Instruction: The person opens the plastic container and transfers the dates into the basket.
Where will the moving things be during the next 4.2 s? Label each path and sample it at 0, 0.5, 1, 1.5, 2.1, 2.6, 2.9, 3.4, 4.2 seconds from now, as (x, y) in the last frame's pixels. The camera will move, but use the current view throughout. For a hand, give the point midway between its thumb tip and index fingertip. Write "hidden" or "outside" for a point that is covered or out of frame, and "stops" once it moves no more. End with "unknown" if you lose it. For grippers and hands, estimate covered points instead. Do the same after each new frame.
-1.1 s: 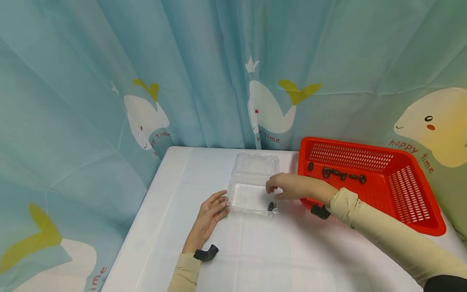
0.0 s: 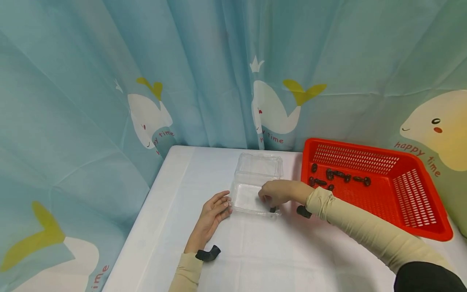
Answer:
dark brown date: (273, 209) (273, 209) (272, 211) (271, 209) (271, 197) (287, 185) (303, 180) (327, 175) hidden
right hand: (269, 206) (270, 210) (271, 212) (271, 210) (270, 198) (287, 186) (302, 180) (327, 174) unknown

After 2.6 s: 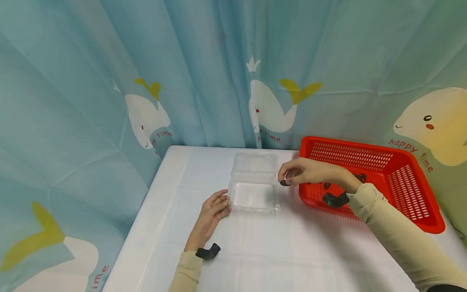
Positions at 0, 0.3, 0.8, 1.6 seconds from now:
dark brown date: (285, 182) (300, 177) (324, 172) hidden
right hand: (284, 183) (299, 178) (323, 171) unknown

